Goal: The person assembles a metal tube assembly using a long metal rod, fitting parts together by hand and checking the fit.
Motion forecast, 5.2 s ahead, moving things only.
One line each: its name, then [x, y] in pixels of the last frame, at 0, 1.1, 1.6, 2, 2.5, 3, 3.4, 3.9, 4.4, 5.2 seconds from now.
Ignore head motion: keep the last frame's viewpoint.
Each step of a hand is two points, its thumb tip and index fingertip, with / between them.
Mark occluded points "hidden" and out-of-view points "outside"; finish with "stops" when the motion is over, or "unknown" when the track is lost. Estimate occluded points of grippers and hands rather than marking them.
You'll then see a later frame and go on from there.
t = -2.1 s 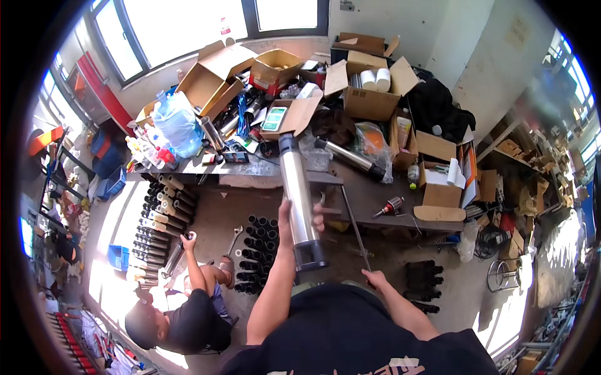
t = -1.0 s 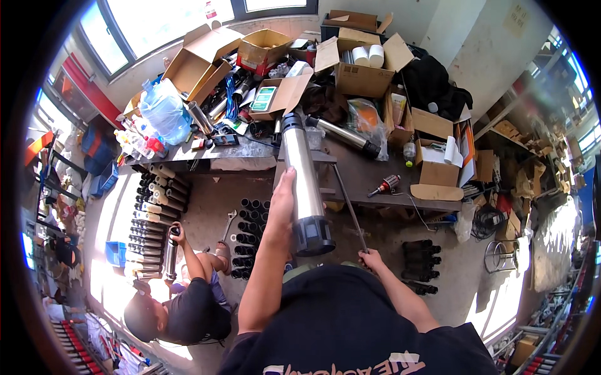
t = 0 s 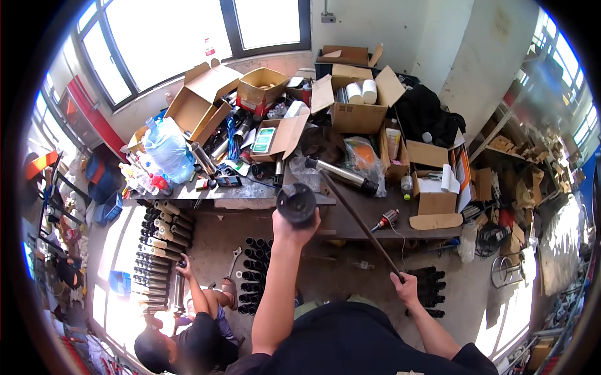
steel tube with black end caps: [298, 206] [292, 187] [290, 185] [296, 209] [292, 213] [292, 234] [285, 224] [262, 215] [274, 206] [293, 197]
long metal rod: [363, 225] [358, 167] [368, 159] [342, 222] [343, 218] [338, 230] [338, 230] [337, 225] [346, 215] [346, 215]
left hand: [283, 197]/[302, 195] [289, 186]/[307, 197] [285, 182]/[304, 189] [282, 219]/[318, 203] [263, 205]/[304, 202] [277, 233]/[305, 221] [267, 214]/[292, 222] [280, 247]/[270, 218] [291, 225]/[273, 209] [277, 202]/[309, 209]
right hand: [392, 274]/[399, 284] [415, 163]/[419, 166] [424, 171]/[427, 171] [366, 260]/[370, 270] [358, 249]/[358, 251] [375, 287]/[383, 286] [375, 293]/[383, 292] [355, 274]/[361, 273] [339, 180]/[344, 170] [287, 144]/[309, 123]

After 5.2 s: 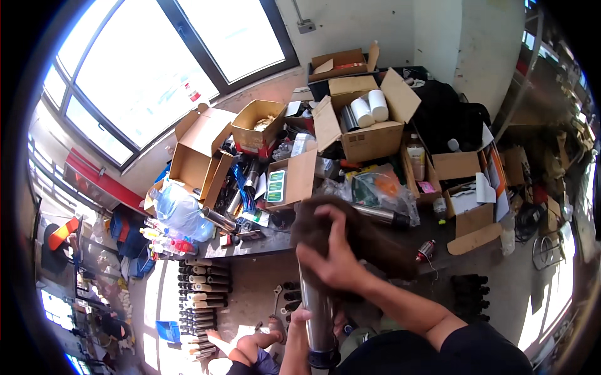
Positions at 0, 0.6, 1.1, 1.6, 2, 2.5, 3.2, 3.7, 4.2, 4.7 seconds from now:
steel tube with black end caps: [317, 300] [308, 293] [311, 284] [318, 288] [307, 315] [309, 292] [322, 266] [317, 278] [313, 273] [321, 273]
long metal rod: [381, 273] [381, 273] [381, 273] [381, 273] [381, 273] [387, 274] [409, 281] [401, 291] [352, 304] [352, 284]
dark brown cloth: [352, 239] [340, 268] [341, 276] [342, 284] [344, 180] stops
left hand: [301, 312]/[338, 305] [322, 329]/[312, 282] [327, 315]/[326, 298] [336, 310]/[283, 274] [302, 320]/[307, 302] [288, 293]/[303, 283] [347, 267]/[320, 257] [337, 275]/[323, 270] [335, 270]/[315, 261] [336, 285]/[324, 263]
right hand: [297, 252]/[319, 213] [325, 272]/[352, 244] [344, 223]/[321, 226] [354, 249]/[309, 255] [370, 224]/[382, 223] [403, 306]/[406, 314] [462, 309]/[472, 312] [480, 287]/[489, 290] [435, 322]/[442, 325] outside

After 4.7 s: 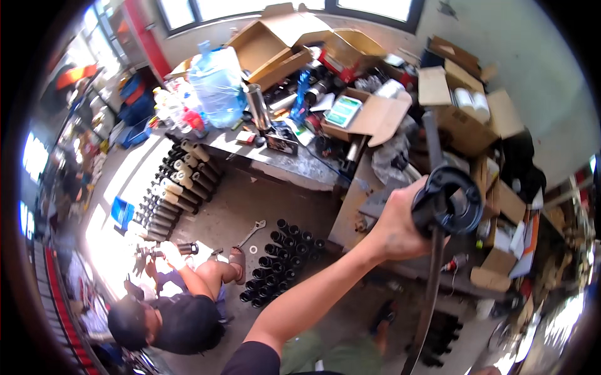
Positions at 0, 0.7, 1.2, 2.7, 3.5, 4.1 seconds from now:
steel tube with black end caps: [435, 206] [378, 216] [400, 214] [408, 221] [422, 207] [420, 232]
long metal rod: [438, 246] [336, 241] [487, 177] [501, 333] [471, 284] [530, 296]
left hand: [449, 232]/[448, 195] [253, 343]/[281, 358] [346, 240]/[312, 253] [360, 127]/[348, 121] [394, 99]/[385, 86] [394, 184]/[384, 191]
right hand: outside [433, 243]/[438, 233] [440, 101]/[443, 96] [531, 236]/[536, 229] [535, 276]/[552, 264] [510, 275]/[512, 275]

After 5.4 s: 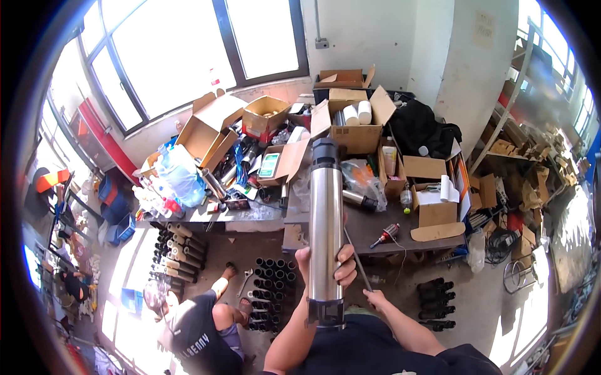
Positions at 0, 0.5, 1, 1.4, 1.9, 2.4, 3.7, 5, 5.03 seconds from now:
steel tube with black end caps: [326, 230] [315, 240] [305, 242] [302, 238] [303, 235] [290, 233] [300, 238] [359, 275] [375, 287]
long metal rod: [358, 261] [350, 250] [349, 253] [348, 252] [352, 253] [350, 253] [350, 249] [342, 247] [342, 247]
left hand: [304, 248]/[345, 217] [298, 240]/[327, 237] [286, 247]/[317, 233] [273, 243]/[309, 238] [289, 238]/[311, 238] [287, 238]/[292, 231] [279, 235]/[309, 236] [365, 308]/[356, 282] [374, 313]/[370, 286]
right hand: [362, 290]/[365, 298] [359, 289]/[358, 294] [356, 294]/[356, 297] [355, 295]/[357, 298] [361, 295]/[363, 298] [358, 296]/[360, 299] [357, 291]/[359, 294] [395, 279]/[420, 244] [406, 283]/[429, 250]

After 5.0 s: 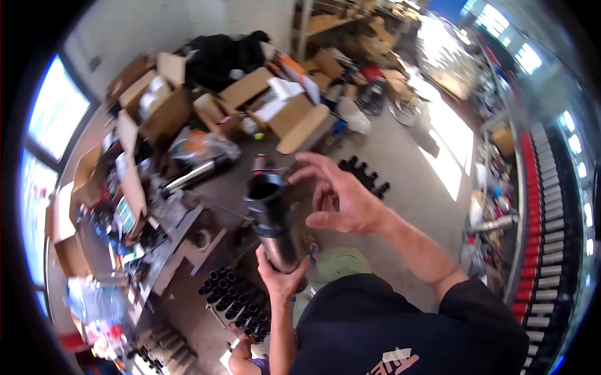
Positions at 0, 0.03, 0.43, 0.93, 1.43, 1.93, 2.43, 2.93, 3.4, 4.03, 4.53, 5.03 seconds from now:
steel tube with black end caps: [274, 230] [298, 226] [351, 212] [343, 183] [298, 168] [270, 225] [243, 285] [223, 334] hidden hidden hidden hidden
long metal rod: [235, 214] [235, 214] [235, 214] [235, 214] [235, 214] [235, 214] [235, 214] [233, 207] [279, 214] [240, 184] [154, 288] [217, 96]
steel tube with black end caps: hidden hidden hidden hidden hidden [287, 328] [287, 320] [206, 340] [160, 224] [168, 215] [157, 225] [188, 208]
left hand: [306, 258]/[276, 243] [319, 254]/[291, 235] [332, 267]/[324, 258] [316, 289]/[311, 290] [302, 307]/[298, 310] [290, 325]/[286, 333] [292, 328]/[299, 334] [218, 340]/[180, 324] [146, 201]/[140, 204] [182, 216]/[166, 206] [168, 216]/[149, 208] [188, 195]/[168, 195]
right hand: [306, 220]/[302, 163] [321, 215]/[316, 162] [347, 207]/[356, 199] [340, 183]/[347, 178] [329, 158]/[332, 159] [241, 293]/[246, 292] [219, 266]/[231, 269] [272, 228]/[279, 232] [334, 232]/[348, 234] [336, 187]/[351, 185] [279, 326]/[251, 316] [120, 146]/[120, 145]

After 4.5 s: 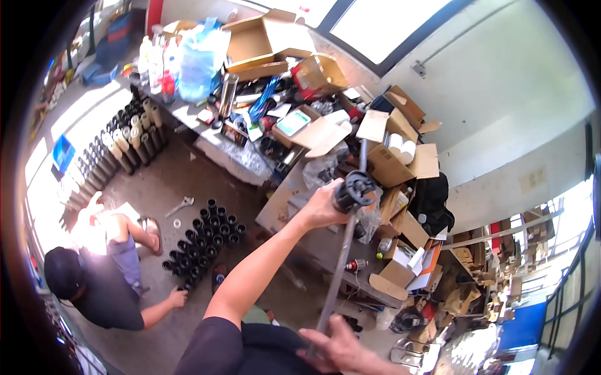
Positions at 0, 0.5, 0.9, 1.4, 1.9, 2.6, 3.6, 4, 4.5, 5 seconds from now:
long metal rod: [347, 244] [421, 221] [386, 217] [312, 201] [341, 165] [354, 205] [378, 239] [408, 266] [339, 288] [342, 284]
steel tube with black end caps: [338, 200] [355, 230] [341, 215] [332, 212] [322, 203] [331, 208] [323, 208] [294, 205] [294, 263] [295, 270]
left hand: [353, 215]/[354, 190] [372, 233]/[367, 211] [360, 217]/[345, 198] [204, 249]/[192, 234] [284, 182]/[272, 172] [320, 148]/[310, 151] [310, 228]/[328, 216] [284, 221]/[291, 192] [284, 297]/[272, 265] [287, 277]/[297, 266]
right hand: [304, 351]/[312, 328] [379, 133]/[377, 132] [383, 310]/[390, 307] [212, 203]/[203, 208] [399, 171]/[402, 170] [401, 245]/[403, 253] [387, 273]/[385, 275] [417, 302]/[418, 307] [328, 329]/[325, 337] [331, 326]/[327, 333]

